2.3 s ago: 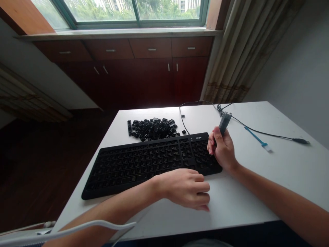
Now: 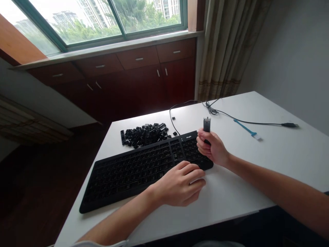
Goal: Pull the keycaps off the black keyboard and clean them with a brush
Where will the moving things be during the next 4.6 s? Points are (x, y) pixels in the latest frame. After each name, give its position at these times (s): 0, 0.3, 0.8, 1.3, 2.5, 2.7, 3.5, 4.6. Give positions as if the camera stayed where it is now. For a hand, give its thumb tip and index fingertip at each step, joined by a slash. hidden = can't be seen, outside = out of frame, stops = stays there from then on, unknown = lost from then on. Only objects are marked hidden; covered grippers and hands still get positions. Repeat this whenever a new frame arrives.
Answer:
dark gray keycap puller: (207, 131) (211, 128) (207, 132) (201, 138) (202, 160) (205, 158) (211, 159) (209, 160)
left hand: (200, 189)/(205, 185) (199, 186)/(203, 183) (198, 185)/(203, 182) (196, 173)/(196, 157) (225, 180)/(214, 170) (224, 189)/(216, 160) (225, 188)/(216, 156) (220, 182)/(216, 160)
right hand: (198, 132)/(205, 141) (201, 127)/(208, 139) (196, 133)/(202, 141) (196, 144)/(199, 148) (195, 165)/(192, 159) (196, 162)/(196, 158) (199, 162)/(200, 159) (200, 161)/(199, 159)

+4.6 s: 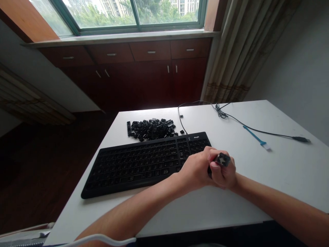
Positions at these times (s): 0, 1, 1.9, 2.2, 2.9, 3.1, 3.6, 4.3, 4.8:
dark gray keycap puller: (220, 162) (241, 133) (233, 143) (235, 145) (226, 153) (227, 147) (227, 152) (243, 126) (224, 133)
black keycap: hidden hidden hidden hidden hidden hidden hidden (218, 169) (176, 145)
left hand: (226, 185)/(224, 163) (221, 174)/(219, 153) (221, 172)/(216, 157) (221, 172)/(217, 157) (220, 167)/(218, 158) (217, 167)/(217, 168) (216, 165)/(214, 172) (221, 166)/(220, 163) (207, 158)/(204, 154)
right hand: (210, 162)/(209, 160) (229, 135)/(229, 138) (227, 140)/(226, 146) (228, 143)/(228, 149) (220, 156)/(214, 148) (221, 152)/(215, 150) (223, 156)/(215, 158) (251, 116)/(237, 125) (225, 121)/(221, 129)

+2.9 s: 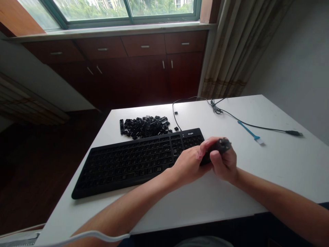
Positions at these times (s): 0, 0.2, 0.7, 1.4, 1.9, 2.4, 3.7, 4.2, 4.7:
dark gray keycap puller: (217, 150) (218, 143) (218, 149) (235, 122) (217, 130) (215, 130) (205, 141) (196, 142) (192, 147)
black keycap: hidden hidden hidden (211, 166) (169, 142) (138, 125) hidden hidden hidden
left hand: (213, 164)/(212, 155) (210, 164)/(210, 165) (210, 162)/(208, 168) (214, 162)/(213, 159) (200, 155)/(197, 151) (143, 123)/(144, 122) (191, 162)/(193, 139) (188, 156)/(194, 144) (193, 155)/(192, 144)
right hand: (211, 153)/(205, 145) (213, 149)/(207, 147) (213, 153)/(207, 155) (242, 111)/(229, 121) (219, 117)/(215, 125) (216, 119)/(212, 126) (199, 140)/(198, 137) (191, 150)/(188, 130) (188, 152)/(187, 141)

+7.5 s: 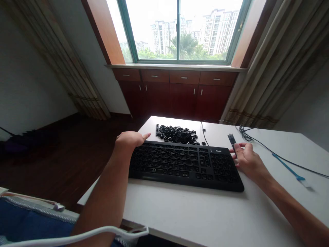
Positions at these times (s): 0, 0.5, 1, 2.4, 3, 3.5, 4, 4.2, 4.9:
black keyboard: (178, 163) (195, 166) (203, 168) (207, 170) stops
dark gray keycap puller: (235, 146) (247, 142) (250, 146) (257, 154) stops
small blue cleaning brush: (292, 172) (292, 172) (292, 172) hidden hidden (189, 134) (198, 132) (200, 131) (194, 136)
left hand: (155, 132)/(141, 139) (168, 133)/(150, 147) (171, 133)/(154, 146) (223, 217)/(205, 205) (217, 225)/(219, 227) (215, 227)/(214, 220) (212, 204)/(206, 199) (185, 149)/(186, 147) (177, 138)/(177, 139)
right hand: (233, 144)/(235, 146) (248, 142)/(251, 144) (250, 145)/(256, 149) unknown

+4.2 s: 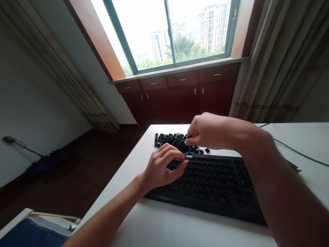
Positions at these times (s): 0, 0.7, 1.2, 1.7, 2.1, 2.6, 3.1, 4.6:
small blue cleaning brush: (189, 148) (182, 153) (183, 152) (190, 154) (190, 153) (190, 152) (176, 151) (158, 154)
left hand: (184, 163)/(184, 161) (174, 149)/(175, 150) (151, 134)/(151, 142) stops
right hand: (187, 144)/(193, 144) (182, 149)/(189, 148) (183, 146)/(189, 144) (193, 148)/(196, 149) (189, 146)/(191, 147) (190, 144)/(192, 145) (182, 146)/(182, 149) (169, 145)/(172, 151)

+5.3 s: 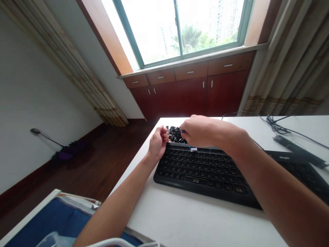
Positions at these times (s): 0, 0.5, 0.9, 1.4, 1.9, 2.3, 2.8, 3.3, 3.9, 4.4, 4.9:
small blue cleaning brush: (191, 145) (190, 145) (183, 141) (181, 142) (178, 143) (170, 141) (175, 142) (166, 143) (163, 140) (163, 139) (175, 137)
left hand: (166, 126)/(165, 132) (165, 126)/(164, 132) (163, 126)/(162, 132) (159, 126)/(157, 131) (160, 135)/(151, 140) (166, 145)/(157, 150) (166, 146)/(156, 151) (165, 146)/(157, 152) (165, 143)/(159, 152) stops
right hand: (186, 136)/(189, 141) (185, 136)/(188, 141) (181, 134)/(185, 139) (180, 135)/(182, 141) (177, 136)/(181, 142) (170, 134)/(173, 140) (171, 133)/(176, 138) (167, 137)/(169, 142) (161, 137)/(162, 141) (164, 132)/(165, 138) (172, 130)/(177, 135)

